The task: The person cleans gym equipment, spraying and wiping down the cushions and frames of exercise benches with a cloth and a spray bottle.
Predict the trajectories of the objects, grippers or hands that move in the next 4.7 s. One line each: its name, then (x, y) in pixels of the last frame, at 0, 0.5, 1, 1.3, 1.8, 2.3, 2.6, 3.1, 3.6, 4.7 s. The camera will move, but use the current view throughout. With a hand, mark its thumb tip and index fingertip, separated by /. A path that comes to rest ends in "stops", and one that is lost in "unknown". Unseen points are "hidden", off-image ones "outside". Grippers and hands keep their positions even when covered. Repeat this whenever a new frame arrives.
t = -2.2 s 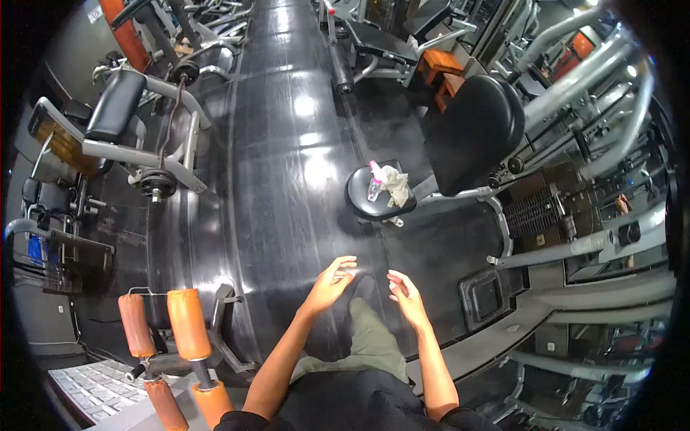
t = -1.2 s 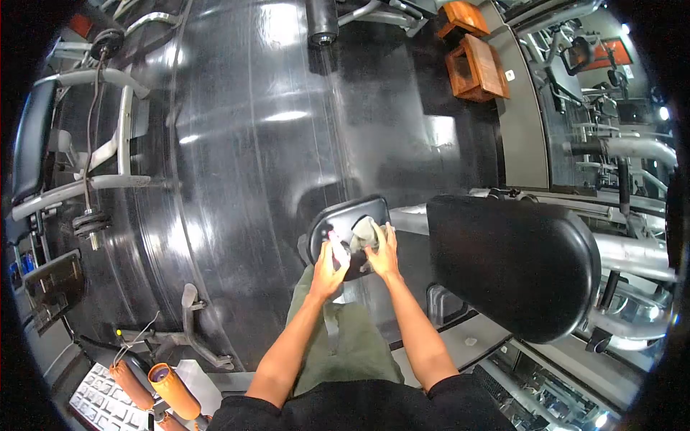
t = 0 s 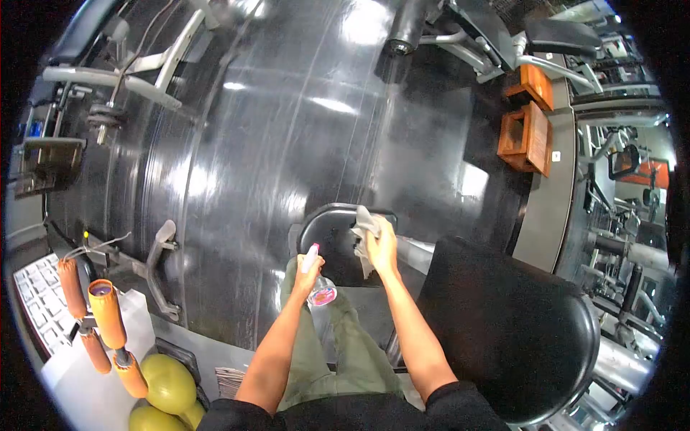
beige cleaning cloth: (365, 235) (337, 238) (329, 224) (349, 220) (338, 216) (329, 212) (385, 219) (388, 220) (385, 222) (366, 251)
left hand: (321, 256)/(319, 259) (329, 261)/(311, 258) (333, 261)/(323, 262) (335, 263)/(333, 262) (335, 261)/(331, 258) (335, 260)/(330, 261) (334, 262)/(314, 260) (330, 263)/(320, 258) (324, 261)/(319, 258) (327, 261)/(323, 249)
right hand: (367, 230)/(374, 215) (337, 253)/(329, 236) (321, 230)/(317, 215) (337, 220)/(335, 207) (315, 212)/(317, 203) (318, 217)/(317, 209) (374, 206)/(381, 203) (379, 211)/(386, 205) (381, 212)/(384, 206) (372, 262)/(367, 245)

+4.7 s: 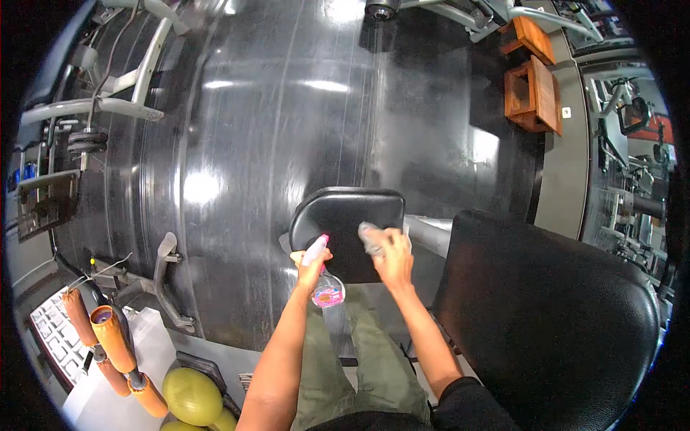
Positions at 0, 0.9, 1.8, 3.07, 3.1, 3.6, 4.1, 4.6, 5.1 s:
clear spray bottle with pink nozzle: (325, 275) (323, 272) (321, 272) (321, 272) (321, 272) (322, 273) (321, 274) (321, 272) (307, 294)
beige cleaning cloth: (373, 238) (404, 214) (379, 267) (369, 292) (366, 291) (371, 287) (380, 261) (363, 255) (361, 249)
left hand: (327, 255)/(323, 242) (331, 246)/(335, 250) (333, 243)/(336, 242) (332, 243)/(334, 232) (331, 243)/(333, 232) (332, 241)/(334, 242) (333, 241)/(335, 244) (333, 241)/(336, 243) (312, 278)/(309, 269)
right hand: (379, 250)/(370, 232) (403, 197)/(408, 190) (378, 278)/(380, 259) (385, 283)/(386, 282) (380, 284)/(382, 284) (372, 284)/(383, 282) (372, 268)/(380, 253) (363, 268)/(362, 253) (358, 256)/(358, 243)

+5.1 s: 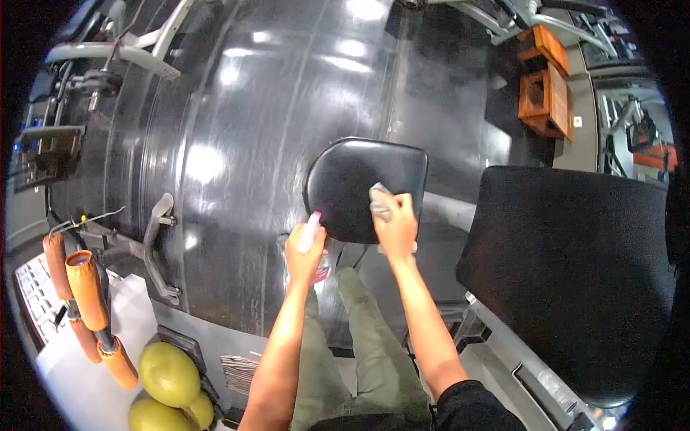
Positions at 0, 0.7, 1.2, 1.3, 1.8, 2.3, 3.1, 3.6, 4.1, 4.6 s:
clear spray bottle with pink nozzle: (315, 250) (315, 235) (309, 238) (314, 237) (313, 240) (317, 246) (316, 264) (301, 265) (294, 228) (302, 205)
beige cleaning cloth: (382, 204) (339, 206) (341, 189) (353, 173) (348, 156) (313, 173) (333, 183) (336, 213) (343, 222) (374, 238)
left hand: (324, 230)/(320, 223) (330, 222)/(317, 237) (327, 217)/(310, 222) (334, 221)/(317, 219) (332, 221)/(316, 224) (334, 224)/(320, 232) (324, 252)/(317, 258) (305, 252)/(306, 260) (306, 215)/(297, 220) (323, 201)/(303, 192)
right hand: (377, 211)/(379, 196) (352, 214)/(332, 201) (343, 184)/(323, 177) (338, 156)/(324, 145) (323, 145)/(316, 142) (306, 172)/(307, 166) (321, 218)/(318, 213) (348, 218)/(326, 215) (353, 228)/(333, 218) (380, 247)/(366, 231)

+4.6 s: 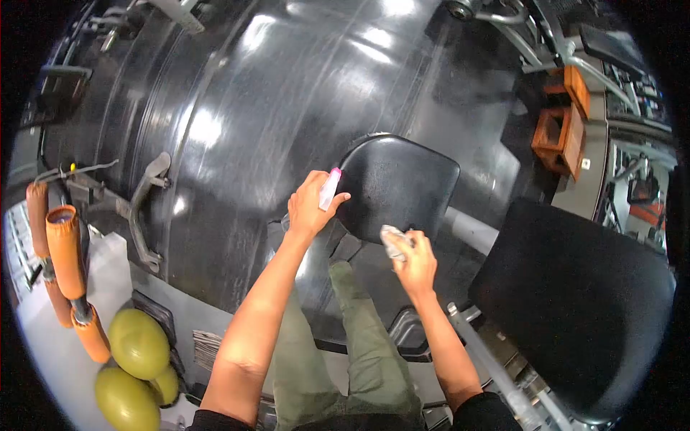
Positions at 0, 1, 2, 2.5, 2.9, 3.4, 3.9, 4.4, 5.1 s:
clear spray bottle with pink nozzle: (327, 195) (329, 192) (327, 193) (325, 191) (324, 190) (322, 207) (190, 300) hidden hidden
beige cleaning cloth: (395, 242) (338, 241) (354, 250) (363, 252) (311, 241) (361, 298) (375, 333) (122, 100) hidden
left hand: (351, 195)/(329, 181) (350, 199)/(339, 178) (348, 199)/(337, 179) (348, 200)/(330, 187) (347, 198)/(333, 180) (340, 215)/(329, 202) (206, 280)/(200, 278) unknown
right hand: (397, 253)/(389, 234) (352, 238)/(362, 241) (376, 248)/(373, 250) (394, 252)/(390, 253) (344, 238)/(344, 242) (359, 299)/(365, 283) (369, 337)/(377, 302) (108, 79)/(145, 21) unknown

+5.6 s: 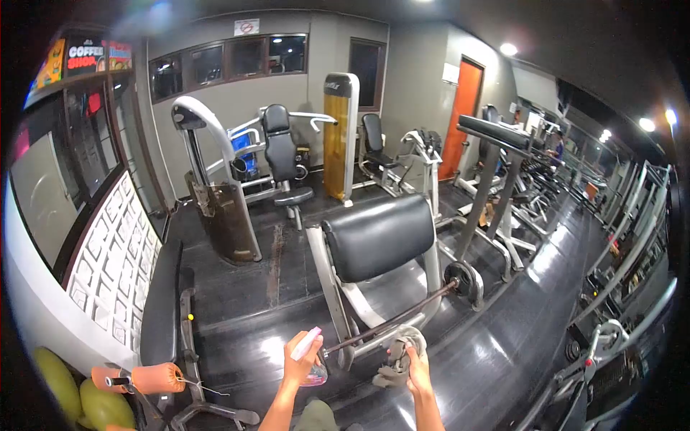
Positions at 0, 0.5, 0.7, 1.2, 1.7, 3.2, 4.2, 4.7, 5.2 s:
clear spray bottle with pink nozzle: (309, 359) (307, 276) (308, 257) (314, 245) (321, 244) (312, 238) (311, 238) (311, 237) (320, 231)
beige cleaning cloth: (400, 357) (392, 293) (389, 285) (377, 241) (363, 232) (348, 217) (332, 221) (345, 215) (352, 217)
left hand: (319, 339)/(320, 341) (317, 257)/(318, 261) (317, 240)/(317, 243) (321, 227)/(320, 235) (326, 225)/(325, 231) (331, 233)/(305, 231) (330, 233)/(304, 231) (330, 233)/(305, 230) (331, 226)/(322, 230)
right hand: (407, 343)/(404, 336) (394, 287)/(392, 278) (391, 277)/(392, 270) (376, 235)/(376, 229) (358, 223)/(357, 219) (342, 216)/(333, 216) (329, 222)/(322, 222) (342, 215)/(335, 214) (355, 217)/(346, 216)

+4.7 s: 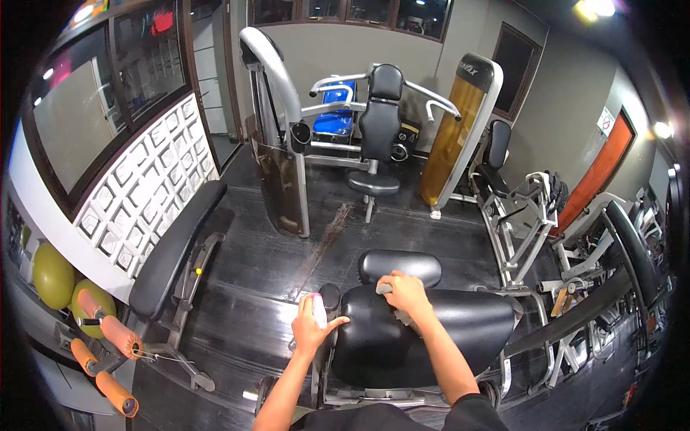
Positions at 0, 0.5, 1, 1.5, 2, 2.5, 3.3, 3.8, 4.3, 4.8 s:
clear spray bottle with pink nozzle: (318, 314) (331, 318) (345, 342) (347, 342) (347, 342) (348, 342) (371, 337) stops
beige cleaning cloth: (391, 295) (395, 311) (382, 298) (409, 292) (415, 308) (402, 300) (454, 323) (428, 292) (437, 298) (427, 310)
left hand: (349, 320)/(316, 296) (350, 318)/(335, 315) (366, 310)/(368, 306) (366, 313)/(368, 309) unknown
right hand: (387, 294)/(379, 287) (400, 314)/(388, 305) (384, 298)/(372, 292) (409, 290)/(402, 285) (418, 309)/(407, 303) (400, 303)/(392, 296) (460, 324)/(463, 303) (425, 294)/(424, 279) (435, 301)/(434, 289) (415, 311)/(415, 297)

